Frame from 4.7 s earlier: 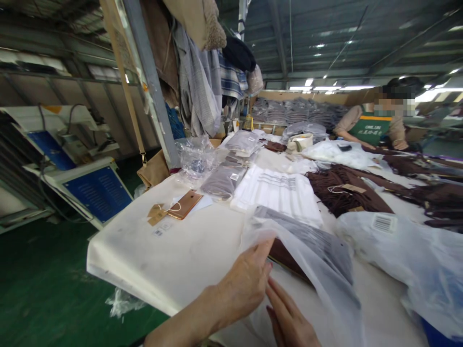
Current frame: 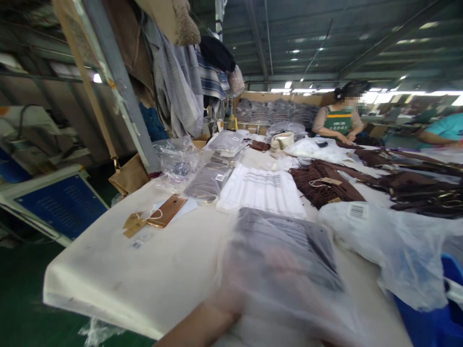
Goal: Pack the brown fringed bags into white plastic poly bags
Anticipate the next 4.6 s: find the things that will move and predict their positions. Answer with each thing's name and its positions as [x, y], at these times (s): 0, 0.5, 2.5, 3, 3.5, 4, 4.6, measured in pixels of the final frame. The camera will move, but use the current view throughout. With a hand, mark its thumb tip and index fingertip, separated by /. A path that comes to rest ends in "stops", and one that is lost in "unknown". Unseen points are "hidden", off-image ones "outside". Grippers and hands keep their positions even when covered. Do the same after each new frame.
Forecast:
translucent white poly bag: [279, 270] [279, 263] [281, 266] [279, 259] [281, 252] [278, 265] [275, 260]
brown fringed bag: [281, 253] [280, 248] [282, 248] [279, 247] [281, 246] [278, 262] [276, 259]
right hand: [268, 266]/[263, 254] [298, 284]/[277, 264] [370, 336]/[360, 304] [358, 319]/[332, 296] unknown

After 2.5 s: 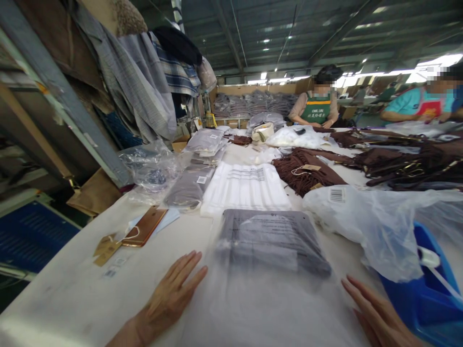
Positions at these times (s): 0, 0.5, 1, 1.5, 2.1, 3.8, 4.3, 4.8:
translucent white poly bag: [269, 265] [268, 257] [268, 250] [268, 263] [265, 259] [261, 252] [262, 256] [260, 257]
brown fringed bag: [271, 244] [267, 244] [268, 243] [268, 260] [266, 256] [261, 251] [261, 254] [263, 255]
left hand: [184, 281]/[204, 271] [200, 291]/[219, 277] [205, 265]/[211, 271] [204, 256]/[206, 263] [199, 249]/[198, 258] [257, 263]/[265, 246] [258, 262]/[265, 245] [264, 266]/[268, 242]
right hand: [359, 316]/[347, 288] [347, 302]/[322, 284] unknown

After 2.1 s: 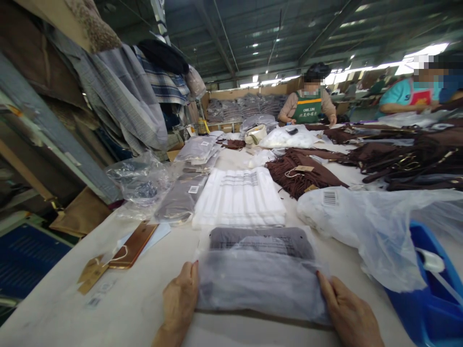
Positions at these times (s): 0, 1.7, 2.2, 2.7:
left hand: [190, 267]/[189, 276] [251, 278]/[259, 259] [252, 277]/[259, 258] [259, 281]/[261, 255]

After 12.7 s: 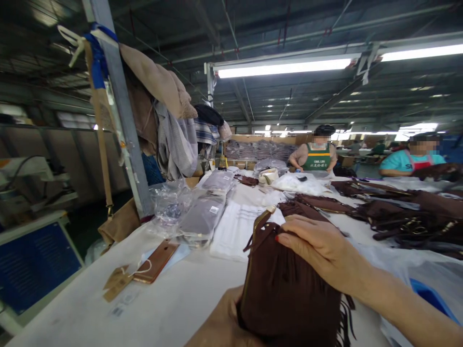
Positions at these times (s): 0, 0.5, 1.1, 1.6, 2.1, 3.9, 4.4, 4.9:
brown fringed bag: [293, 289] [301, 289] [280, 327] [267, 329] [258, 329] [273, 268] [254, 271] [250, 308]
left hand: outside/[291, 302] outside/[294, 324] outside/[247, 324] [229, 334]/[235, 304] [237, 320]/[238, 287] [215, 246]/[219, 245] [211, 264]/[219, 255] [226, 338]/[238, 307]
right hand: [282, 235]/[291, 249] [294, 227]/[296, 235] [308, 287]/[303, 292] [311, 289]/[303, 286] [306, 293]/[300, 297] [309, 266]/[314, 271] [314, 296]/[284, 281] outside/[271, 326]

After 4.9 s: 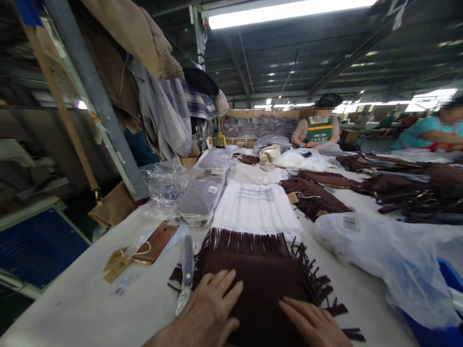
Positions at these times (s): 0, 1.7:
brown fringed bag: [253, 284] [248, 293]
left hand: [230, 313]/[241, 284] [263, 330]/[271, 312]
right hand: [293, 324]/[275, 300] [306, 275]/[303, 263]

